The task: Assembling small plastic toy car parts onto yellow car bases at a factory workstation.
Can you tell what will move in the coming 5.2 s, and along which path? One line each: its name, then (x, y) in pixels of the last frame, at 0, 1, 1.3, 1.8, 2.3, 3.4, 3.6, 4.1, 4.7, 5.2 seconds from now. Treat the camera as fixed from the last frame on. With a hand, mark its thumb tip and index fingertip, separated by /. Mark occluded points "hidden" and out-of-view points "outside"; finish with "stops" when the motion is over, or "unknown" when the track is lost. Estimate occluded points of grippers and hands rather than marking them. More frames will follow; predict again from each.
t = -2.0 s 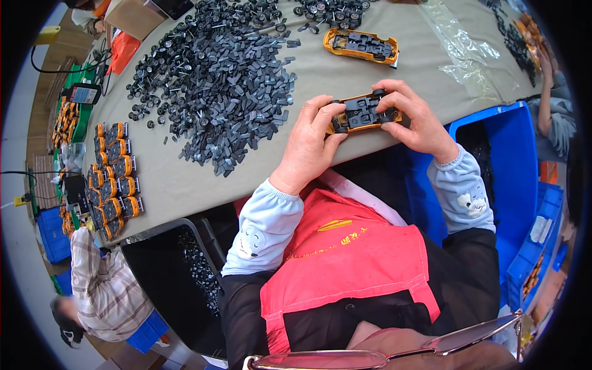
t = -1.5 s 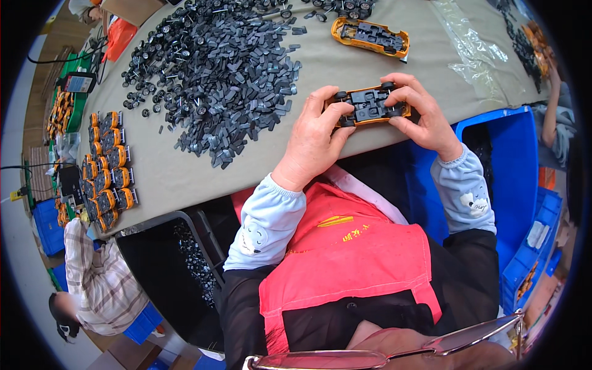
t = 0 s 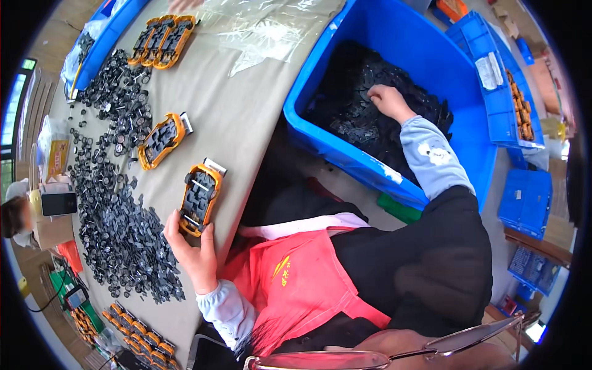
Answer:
yellow toy car body: (199, 198) (203, 208) (203, 214) (211, 214) (202, 224) (178, 269) (172, 329) (122, 314) hidden hidden
black chassis plate: hidden (258, 119) (228, 135) (198, 216) (199, 222) (179, 270) (171, 330) (120, 314) hidden hidden
yellow toy car body: (162, 141) (162, 141) (162, 141) (162, 141) (162, 141) (162, 141) (162, 141) (162, 141) (163, 140) (198, 192)
left hand: (209, 228)/(177, 212) (212, 234)/(180, 225) (215, 236)/(183, 228) (216, 234)/(176, 222) (214, 235)/(175, 227) (189, 273)/(180, 256) (171, 329)/(168, 316) (121, 315)/(124, 314) (117, 317)/(110, 316) (192, 229)/(188, 226)
right hand: (374, 98)/(371, 93) (261, 114)/(253, 104) (245, 136)/(236, 119) (223, 202)/(193, 206) (228, 210)/(186, 207) (188, 258)/(176, 250) (183, 247)/(172, 247) (203, 206)/(202, 205) (188, 134)/(165, 124) (226, 181)/(191, 180)

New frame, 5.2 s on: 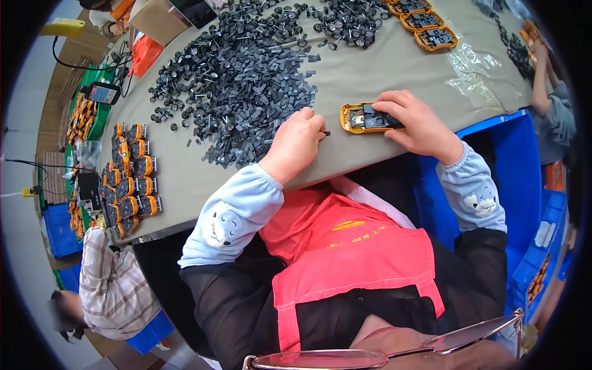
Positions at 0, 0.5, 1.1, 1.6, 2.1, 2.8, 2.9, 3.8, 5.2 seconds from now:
yellow toy car body: (372, 117) (363, 125) (362, 130) (363, 126) (363, 126) (362, 124) (362, 124) (361, 123) (345, 123)
axle with black wheels: hidden hidden hidden hidden (371, 77) (385, 114) (384, 120) (379, 118) (364, 116)
axle with black wheels: hidden hidden hidden hidden hidden (313, 145) (325, 136) hidden (331, 131)
left hand: (323, 135)/(322, 130) (324, 130)/(333, 126) (323, 153)/(333, 149) (260, 116)/(267, 109) (224, 68)/(221, 68) (314, 159)/(313, 146) (326, 153)/(327, 133) (337, 143)/(344, 116) (328, 146)/(330, 119)
right hand: (393, 132)/(380, 106) (386, 135)/(364, 113) (384, 138)/(363, 122) (338, 51)/(342, 44) (388, 86)/(384, 80) (391, 137)/(386, 118) (389, 136)/(381, 110) (408, 129)/(412, 83) (483, 113)/(481, 106)

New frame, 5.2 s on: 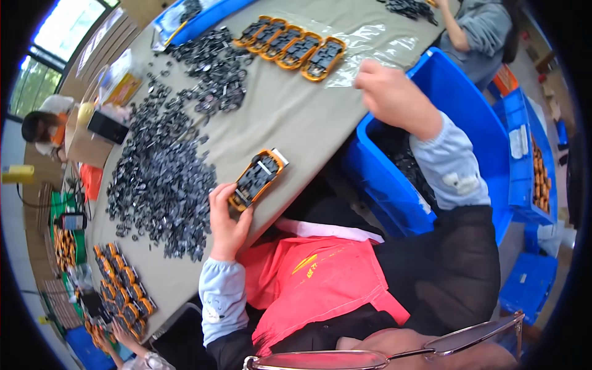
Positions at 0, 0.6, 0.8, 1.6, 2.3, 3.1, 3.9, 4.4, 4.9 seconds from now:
yellow toy car body: (256, 179) (262, 179) (262, 179) (263, 180) (260, 187) (266, 176) (206, 197) (125, 241) hidden
black chassis plate: hidden (268, 112) (267, 109) (264, 161) (254, 185) (262, 176) (202, 204) (120, 245) hidden
left hand: (247, 208)/(235, 187) (254, 208)/(239, 186) (254, 208)/(238, 186) (254, 205)/(230, 178) (258, 204)/(239, 180) (261, 198)/(250, 188) (208, 203)/(206, 187) (123, 238)/(120, 234) (110, 222)/(115, 228)
right hand: (370, 93)/(364, 87) (288, 110)/(274, 98) (289, 112)/(281, 102) (288, 155)/(267, 143) (276, 184)/(258, 176) (266, 161)/(266, 157) (238, 181)/(227, 174) (256, 163)/(253, 163) (252, 179)/(247, 178)

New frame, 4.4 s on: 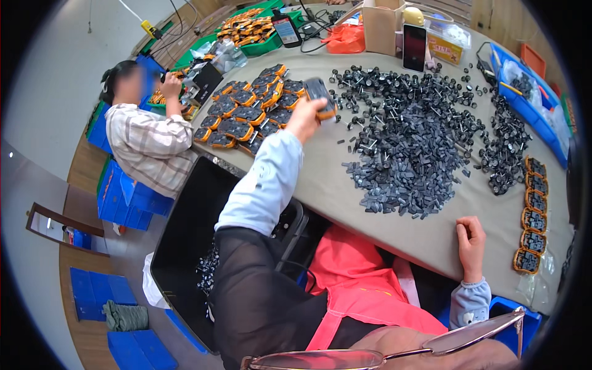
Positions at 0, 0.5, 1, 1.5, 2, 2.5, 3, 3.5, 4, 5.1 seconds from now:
yellow toy car body: (533, 241) (533, 241) (533, 241) (516, 213) (505, 198) (502, 193) (498, 190) stops
yellow toy car body: (527, 261) (527, 261) (536, 235) (510, 235) (497, 217) stops
yellow toy car body: hidden hidden (526, 257) (497, 259) (482, 235) (477, 220) (486, 236) stops
left hand: (330, 100)/(328, 93) (315, 72)/(308, 78) (304, 76)/(292, 76) (392, 128)/(395, 118) (450, 186)/(458, 178) (459, 166)/(466, 160) (421, 258)/(432, 255) (332, 232)/(331, 233) (324, 244)/(323, 245) (368, 277)/(368, 269)
right hand: (464, 227)/(463, 226) (452, 231)/(452, 226) (526, 249)/(534, 236) (504, 235)/(518, 217) (501, 232)/(513, 219) (490, 223)/(502, 211) (484, 269)/(488, 266) (380, 326)/(377, 328) (422, 311)/(421, 310) (434, 284)/(438, 283)

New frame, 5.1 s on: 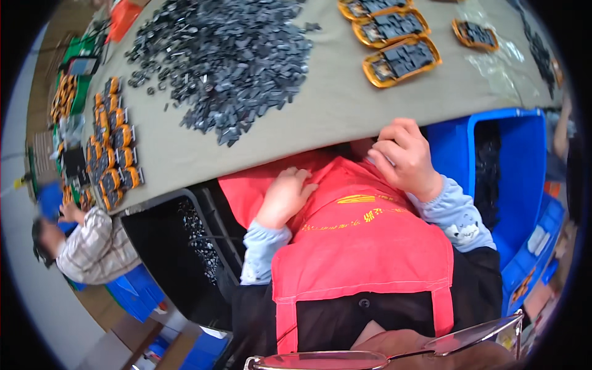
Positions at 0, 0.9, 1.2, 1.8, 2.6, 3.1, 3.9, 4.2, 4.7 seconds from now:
yellow toy car body: (401, 61) (404, 64) (405, 69) (374, 98) (379, 100) (377, 100) (379, 97) (379, 97) (374, 94)
small flat dark piece: hidden hidden (288, 104) (301, 115) hidden hidden hidden hidden hidden
axle with black wheels: hidden hidden hidden hidden hidden hidden (379, 17) (414, 77) (400, 89)
axle with black wheels: hidden hidden hidden hidden hidden hidden hidden (170, 30) (294, 117)
left hand: (311, 185)/(305, 177) (285, 111)/(281, 104) (288, 107)/(286, 102) (296, 116)/(297, 112) (321, 116)/(339, 113) (321, 121)/(337, 111) (214, 21)/(203, 28) (173, 28)/(178, 29) (296, 134)/(295, 124)
right hand: (378, 152)/(383, 149) (427, 83)/(417, 58) (424, 91)/(412, 62) (394, 113)/(376, 91) (386, 117)/(367, 97) (381, 77)/(372, 59) (393, 20)/(387, 12) (430, 94)/(427, 83) (412, 110)/(414, 101)

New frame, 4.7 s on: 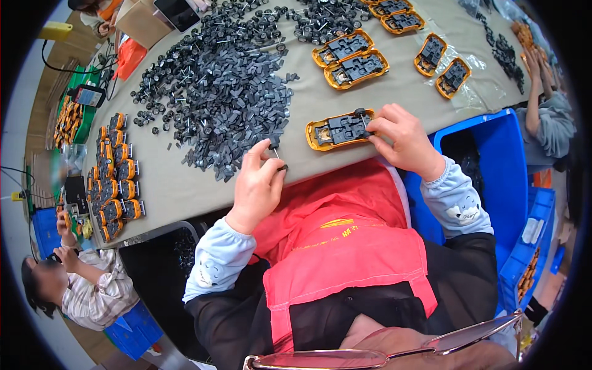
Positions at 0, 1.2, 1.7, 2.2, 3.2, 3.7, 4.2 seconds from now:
yellow toy car body: (340, 129) (326, 129) (309, 134) (348, 127) (340, 128) (333, 137) (343, 129)
axle with black wheels: (364, 122) (339, 122) (321, 127) (362, 119) (358, 119) hidden hidden
axle with black wheels: (278, 155) (318, 140) (304, 143) (328, 138) (318, 139) hidden hidden
black chassis plate: hidden hidden hidden (408, 171) (387, 116) (333, 133) (344, 127)
left hand: (281, 171)/(280, 162) (310, 155)/(313, 129) (298, 160)/(301, 134) (389, 184)/(396, 154) (322, 153)/(310, 116) (327, 155)/(318, 111) (336, 151)/(330, 124)
right hand: (378, 138)/(377, 130) (493, 148)/(493, 143) (457, 168)/(470, 163) (440, 169)/(434, 163) (404, 147)/(397, 120) (362, 142)/(348, 127) (368, 144)/(359, 96)

